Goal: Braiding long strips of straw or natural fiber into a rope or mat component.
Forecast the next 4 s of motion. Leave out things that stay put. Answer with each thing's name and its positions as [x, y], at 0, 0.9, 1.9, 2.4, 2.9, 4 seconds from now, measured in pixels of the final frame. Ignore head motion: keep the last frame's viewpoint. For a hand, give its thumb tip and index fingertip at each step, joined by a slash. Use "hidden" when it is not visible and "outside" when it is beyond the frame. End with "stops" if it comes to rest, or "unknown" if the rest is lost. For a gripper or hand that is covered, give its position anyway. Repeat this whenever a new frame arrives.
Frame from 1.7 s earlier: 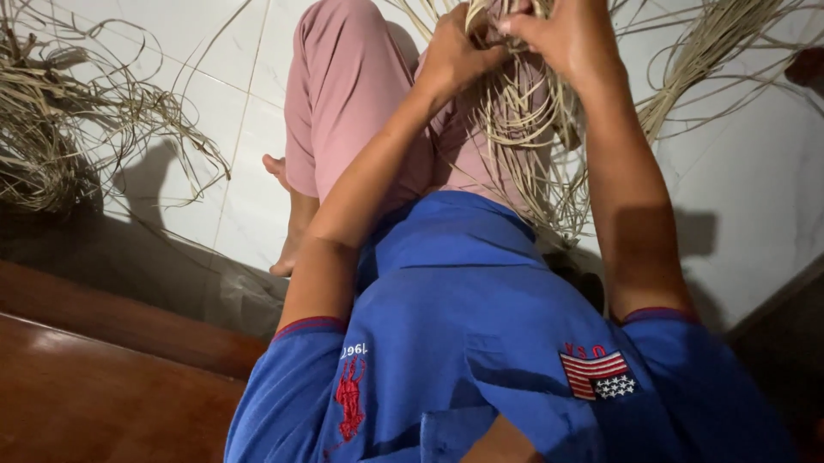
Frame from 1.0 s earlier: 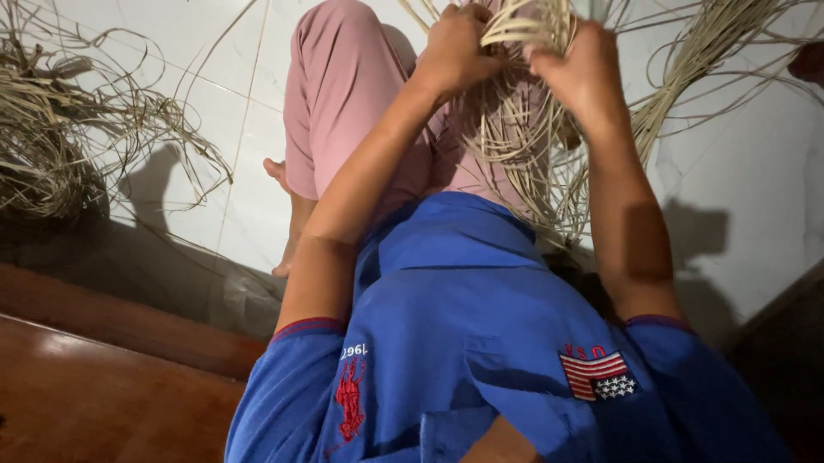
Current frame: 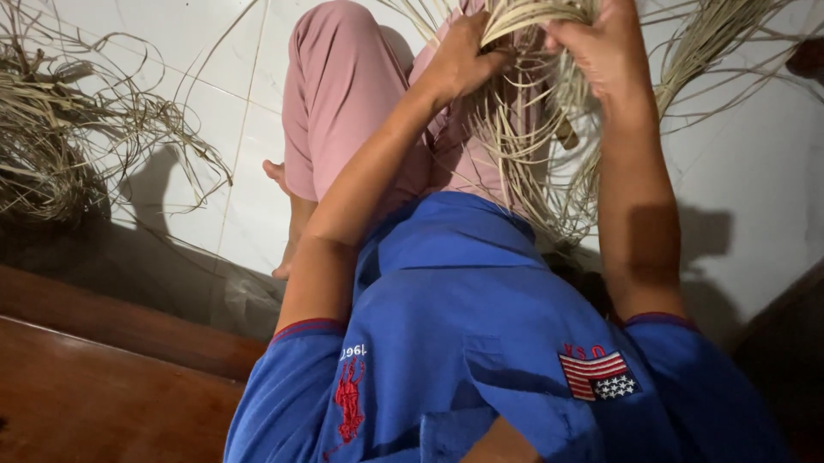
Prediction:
partly woven straw piece: [515, 54] [490, 61] [505, 47] [493, 44] [485, 43] [503, 40]
left hand: [504, 58]/[497, 29] [495, 33]/[489, 39] [496, 42]/[497, 34] [489, 21]/outside outside [492, 36]/[482, 40]
right hand: [550, 33]/outside [488, 94]/[498, 88] [520, 263]/[502, 194] [500, 101]/[507, 61] [497, 98]/[511, 59] [533, 48]/[547, 18]

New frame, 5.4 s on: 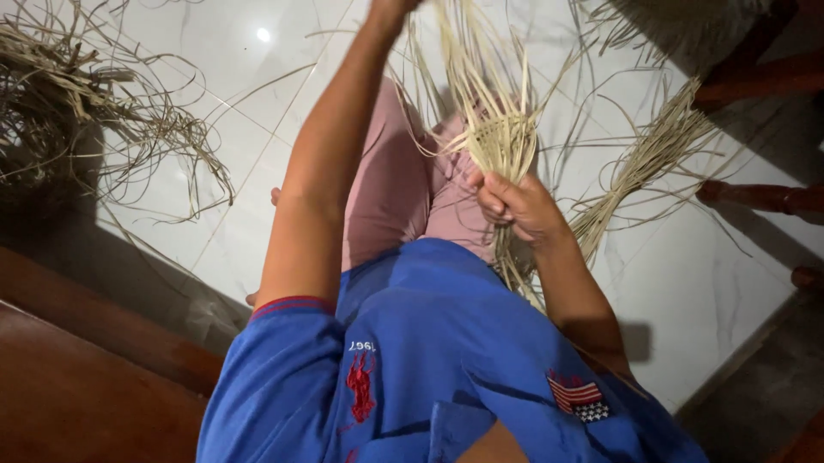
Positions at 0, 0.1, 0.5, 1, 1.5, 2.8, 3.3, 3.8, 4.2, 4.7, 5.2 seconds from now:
partly woven straw piece: [500, 131] [522, 121] [519, 114] [514, 111] [509, 117] [495, 133] [492, 170] [500, 130] [526, 133] [521, 146] [558, 131]
tied bundle of straw strips: [640, 162] [640, 162] [640, 162] [640, 162] [640, 162] [640, 162] [640, 162] [640, 162] [640, 162] [640, 162] [663, 189]
right hand: [493, 171]/[478, 177] [499, 175]/[485, 176] [498, 167]/[490, 172] [506, 153]/[496, 160] [522, 145]/[516, 158] [486, 194]/[479, 210] [468, 199]/[459, 210] [478, 174]/[464, 185] [472, 209]/[476, 218] [542, 326]/[541, 321] [597, 212]/[618, 212]

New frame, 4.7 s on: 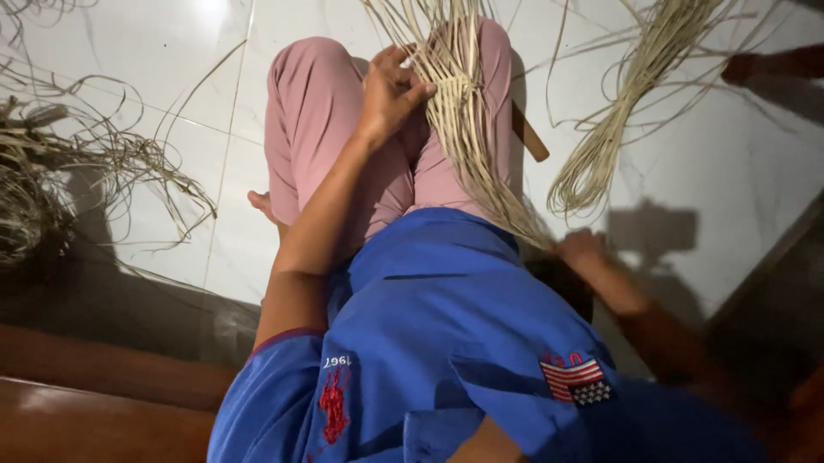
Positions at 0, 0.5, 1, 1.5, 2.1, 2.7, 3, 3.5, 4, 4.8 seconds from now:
partly woven straw piece: [452, 93] [472, 70] stops
tied bundle of straw strips: [633, 90] [642, 91] [665, 76] [650, 78] [649, 40] [626, 27] [608, 38] [600, 44] [599, 46] [595, 52]
left hand: [429, 92]/[418, 98] [405, 86]/[397, 68] [361, 68]/[369, 59] [353, 68]/[360, 58] [429, 62]/[434, 46] [494, 165]/[501, 158] [499, 87]/[499, 86] [517, 89]/[510, 99] [523, 107]/[524, 104] [527, 112]/[529, 106]
right hand: [562, 257]/[561, 252] [598, 118]/[623, 111] [642, 80]/[675, 79] [619, 88]/[650, 84] [637, 44]/[630, 37] [644, 17]/[629, 5] [628, 28]/[612, 21] [618, 34]/[602, 28] stops

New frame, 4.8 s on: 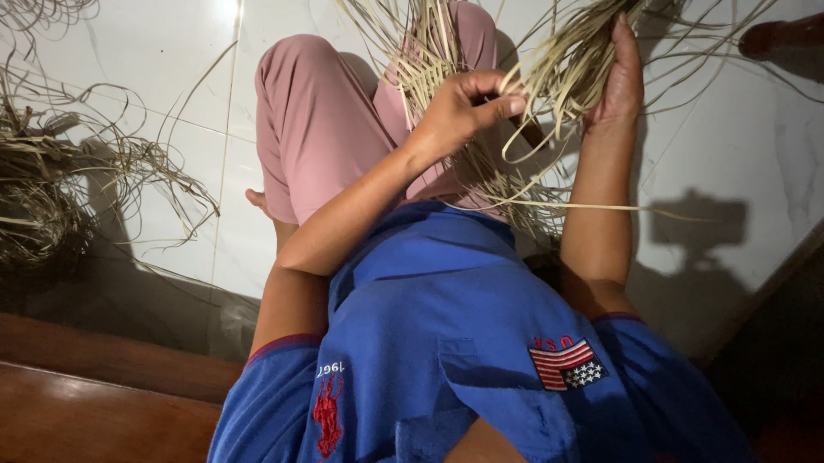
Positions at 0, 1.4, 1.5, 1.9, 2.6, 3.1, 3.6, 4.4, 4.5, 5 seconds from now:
tied bundle of straw strips: [587, 44] [656, 47] [653, 46] [623, 47] [680, 62] [752, 78] [637, 82] stops
flat bamboo stick tool: [528, 127] [528, 127] [528, 127] [528, 127] [528, 127] [528, 127] [528, 127] [482, 106] [478, 104] [446, 89]
few long straw strips: [512, 82] [481, 65] [491, 75] [543, 89] [501, 89] [452, 106] [419, 102] [377, 96] [374, 96] [420, 98]
left hand: [518, 110]/[520, 103] [442, 73]/[449, 92] [459, 79]/[469, 92] [530, 91]/[538, 108] [450, 107]/[450, 128] [328, 81]/[356, 92] [63, 52]/[92, 15] [371, 84]/[389, 91] [370, 84]/[388, 87] [415, 123]/[418, 127]
right hand: [620, 25]/[601, 14] [684, 35]/[672, 26] [682, 36]/[667, 24] [662, 35]/[635, 24] [719, 43]/[710, 14] [792, 43]/[779, 29] [734, 57]/[744, 42] [564, 79]/[568, 66] [579, 61]/[582, 44] [417, 66]/[416, 70]

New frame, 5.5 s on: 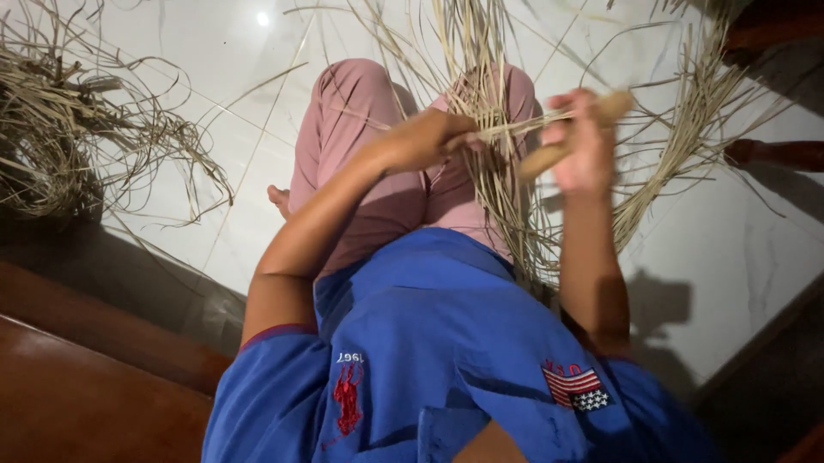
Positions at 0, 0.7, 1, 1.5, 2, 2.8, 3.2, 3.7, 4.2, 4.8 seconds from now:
flat bamboo stick tool: [574, 135] [758, 196] [715, 181] [589, 139] [581, 142] [577, 145] [578, 146] [643, 137] [558, 150] [659, 131]
few long straw strips: [509, 129] [549, 116] [522, 98] [555, 120] [552, 114] [552, 115] [556, 124] [564, 131] [512, 134] [474, 112]
left hand: [465, 147]/[471, 150] [393, 118]/[399, 124] [491, 119]/[509, 129] [516, 140]/[531, 148] [522, 128]/[537, 126] [530, 129]/[534, 135] [531, 135]/[533, 146] [480, 138]/[481, 155] [449, 151]/[451, 161] [243, 133]/[262, 128]
right hand: [590, 95]/[574, 95] [821, 164]/[807, 138] [631, 152]/[620, 138] [562, 109]/[561, 110] [548, 120]/[554, 113] [561, 119]/[557, 126] [560, 118]/[556, 105] [666, 103]/[648, 97] [558, 116]/[538, 111] [696, 96]/[683, 81]

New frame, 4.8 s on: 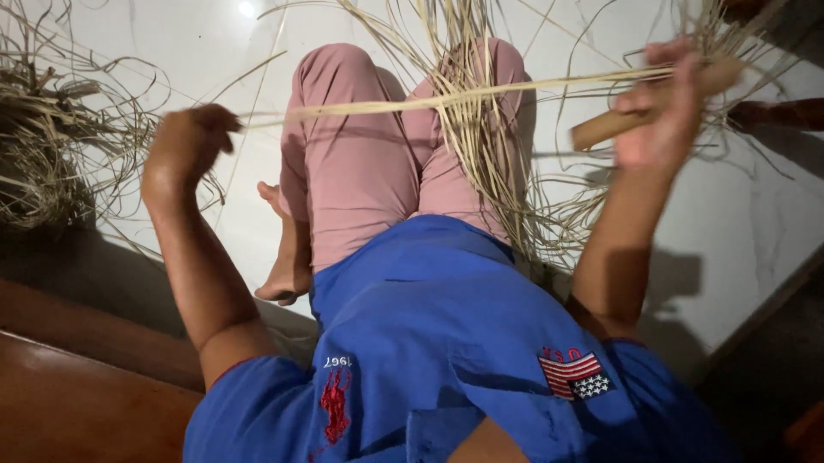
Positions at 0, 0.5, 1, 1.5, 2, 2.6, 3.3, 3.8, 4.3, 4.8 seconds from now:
flat bamboo stick tool: [654, 104] [542, 128] [556, 126] [533, 127] [509, 129] [506, 122] [526, 85] [632, 108] [568, 111] [601, 85]
few long straw strips: [457, 96] [503, 111] [504, 120] [491, 96] [477, 117] [479, 107] [494, 102] [496, 71] [430, 72] [457, 88]
left hand: [220, 134]/[240, 127] [475, 115]/[467, 42] [480, 137]/[483, 154] [467, 125]/[471, 143] [480, 131]/[486, 123] [484, 123]/[482, 109] [488, 118]/[481, 142] [295, 100]/[311, 98] [400, 65]/[421, 58] [455, 97]/[466, 112]
right hand: [694, 63]/[680, 47] [553, 96]/[536, 77] [559, 95]/[548, 78] [757, 60]/[756, 75] [480, 129]/[484, 101] [496, 88]/[518, 124] [523, 44]/[532, 81] [670, 46]/[657, 74] [587, 84]/[564, 104] [566, 69]/[550, 81]

